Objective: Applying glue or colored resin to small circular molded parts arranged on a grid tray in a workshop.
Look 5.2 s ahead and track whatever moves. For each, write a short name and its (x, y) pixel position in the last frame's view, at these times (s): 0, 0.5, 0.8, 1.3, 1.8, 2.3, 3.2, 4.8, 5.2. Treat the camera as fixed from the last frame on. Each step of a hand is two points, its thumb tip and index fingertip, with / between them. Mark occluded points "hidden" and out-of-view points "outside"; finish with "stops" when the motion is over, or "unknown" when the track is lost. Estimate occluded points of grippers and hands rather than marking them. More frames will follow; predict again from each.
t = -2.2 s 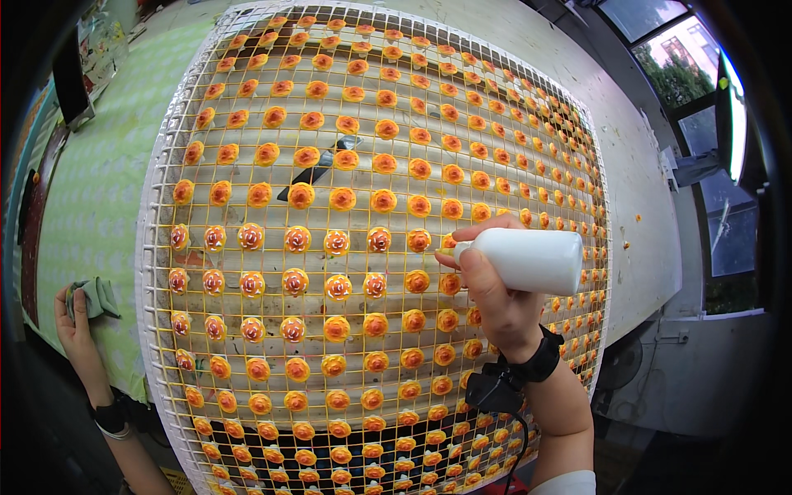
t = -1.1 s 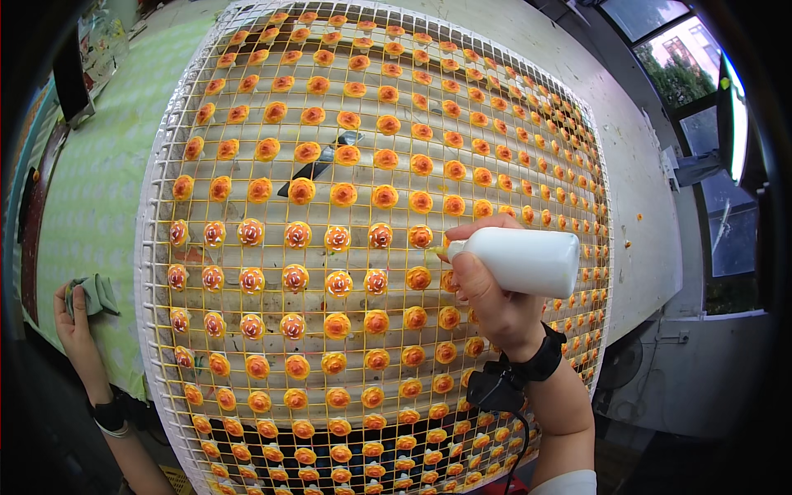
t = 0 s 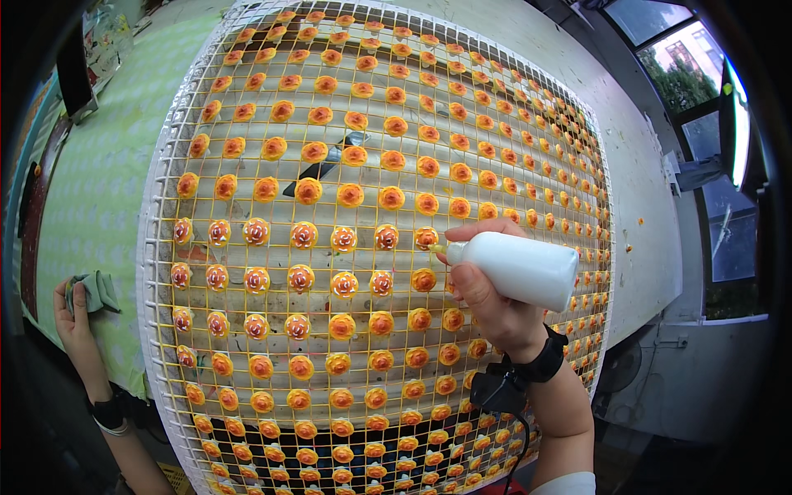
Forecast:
white squeeze bottle: (520, 269) (523, 268) (520, 267) (522, 267) (532, 264) (532, 264) (532, 263) (603, 437) hidden
gray-green wiping rag: (94, 292) (93, 292) (93, 292) (93, 293) (94, 293) (93, 292) (93, 293) (101, 261) (101, 261)
right hand: (455, 274)/(463, 242) (464, 268)/(466, 235) (458, 269)/(466, 239) (461, 268)/(466, 239) (471, 261)/(472, 244) (473, 259)/(474, 241) (483, 259)/(477, 236) (616, 418)/(620, 415) (538, 425)/(526, 402)

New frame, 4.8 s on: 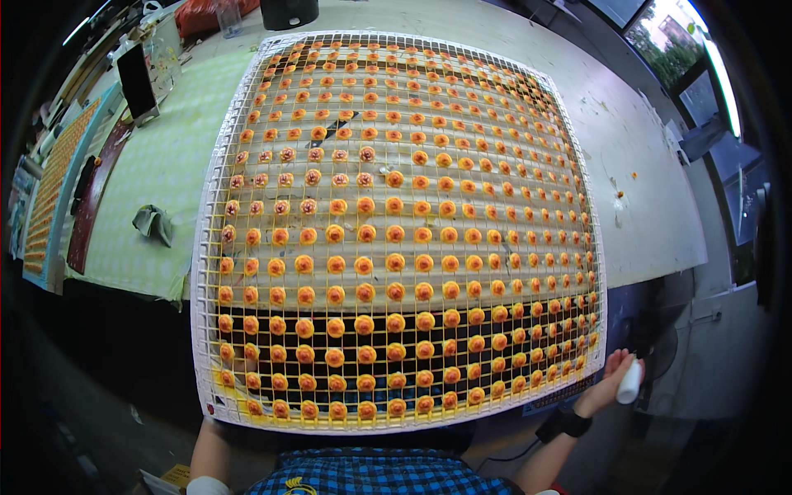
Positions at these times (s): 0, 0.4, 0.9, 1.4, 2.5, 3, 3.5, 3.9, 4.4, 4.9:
white squeeze bottle: (630, 381) hidden hidden hidden hidden hidden hidden hidden (628, 423) (440, 264)
small orange molded flower: hidden hidden hidden hidden hidden hidden hidden (160, 353) (276, 300) (312, 309)
right hand: (639, 356)/(644, 355) (554, 371)/(540, 351) (488, 440)/(485, 375) (500, 392)/(493, 368) (500, 372)/(490, 361) (503, 374)/(491, 362) (486, 395)/(489, 368) (504, 398)/(503, 379) (641, 400)/(638, 391) (409, 259)/(414, 220)

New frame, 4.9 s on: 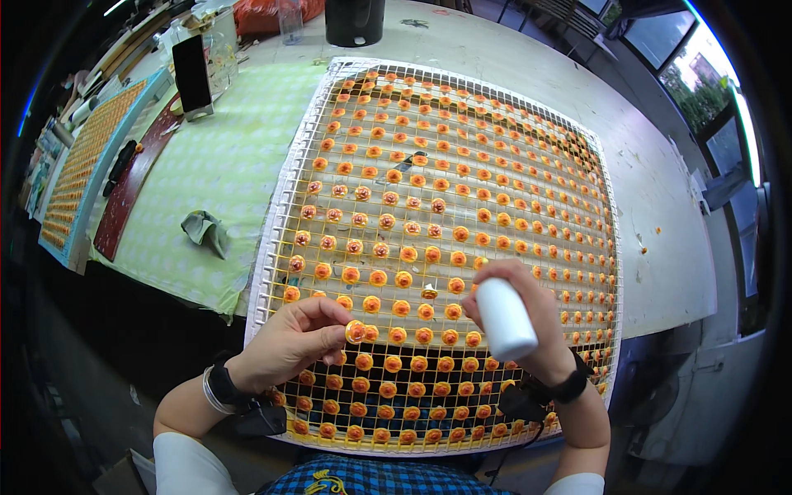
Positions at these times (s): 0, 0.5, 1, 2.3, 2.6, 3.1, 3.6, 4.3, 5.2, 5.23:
white squeeze bottle: (505, 318) (460, 295) (526, 420) (484, 410) (480, 353) (204, 241) (396, 361) (468, 444) (453, 442) (454, 443)
small orange molded flower: (355, 332) (362, 335) (364, 343) (369, 370) (191, 238) (185, 214) (202, 261) (364, 373) stops
left hand: (348, 328)/(358, 323) (354, 328)/(367, 325) (357, 333)/(370, 330) (365, 355)/(384, 361) (184, 237)/(196, 229) (183, 218)/(193, 210) (195, 259)/(207, 249) (355, 367)/(377, 369) stops
right hand: (478, 311)/(489, 278) (439, 295)/(457, 264) (491, 448)/(488, 369) (430, 423)/(442, 374) (409, 371)/(425, 309) (205, 241)/(217, 224) (318, 377)/(336, 309) (399, 440)/(412, 398) (389, 437)/(405, 396) (389, 438)/(406, 396)

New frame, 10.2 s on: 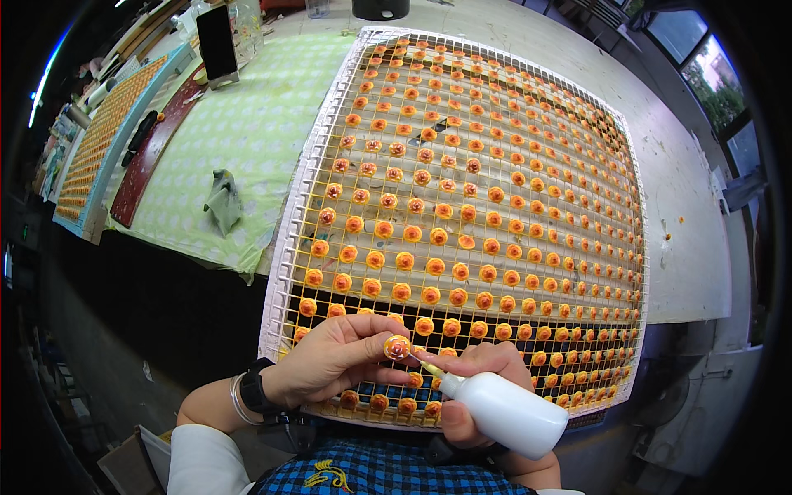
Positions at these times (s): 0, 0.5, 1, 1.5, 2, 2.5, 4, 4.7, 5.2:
white squeeze bottle: (509, 412) (506, 409) (505, 408) (541, 433) (645, 406) (670, 400) (591, 325) (556, 307) (567, 185)
small orange molded flower: (396, 348) (396, 346) (396, 346) (391, 346) (304, 306) (428, 138) (511, 273) (502, 268) hidden
left hand: (393, 335)/(414, 334) (391, 335)/(412, 333) (391, 335)/(412, 333) (388, 336)/(407, 333) (295, 300)/(313, 291) (448, 124)/(454, 131) (537, 257)/(539, 249) (505, 247)/(513, 242) (421, 212)/(440, 202)
right hand: (432, 406)/(456, 359) (429, 400)/(458, 354) (427, 399)/(456, 357) (485, 432)/(498, 375) (650, 400)/(628, 369) (680, 391)/(665, 372) (556, 306)/(598, 268) (519, 283)/(559, 249) (544, 180)/(563, 153)

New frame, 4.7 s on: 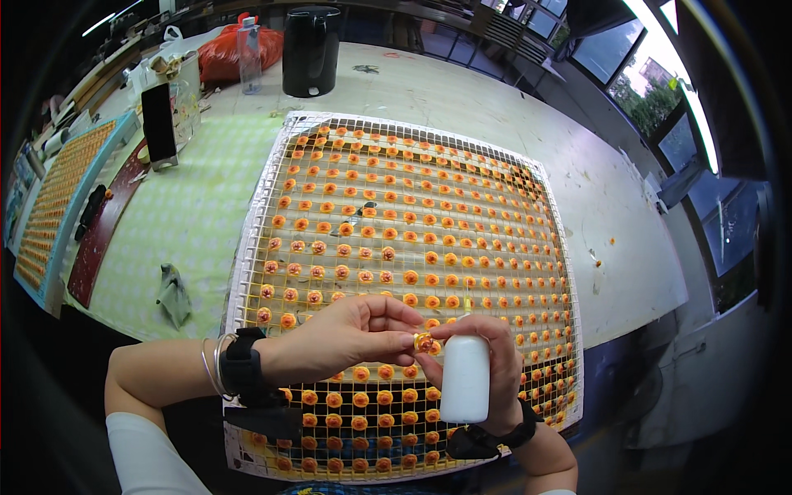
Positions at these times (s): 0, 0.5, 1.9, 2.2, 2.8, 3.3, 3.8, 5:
white squeeze bottle: (465, 376) (474, 263) (474, 289) (471, 294) (459, 294) (433, 300) (432, 302) (473, 290)
small orange molded flower: (423, 342) hidden (410, 256) stops
left hand: (414, 335)/(424, 325) (337, 322)/(354, 306) (188, 238)/(194, 239) stops
right hand: (431, 360)/(461, 331) (452, 262)/(469, 234) (444, 289)/(447, 270) (441, 294)/(447, 272) (434, 282)/(447, 257) (432, 286)/(432, 264) (429, 293)/(434, 265) (444, 284)/(446, 273)

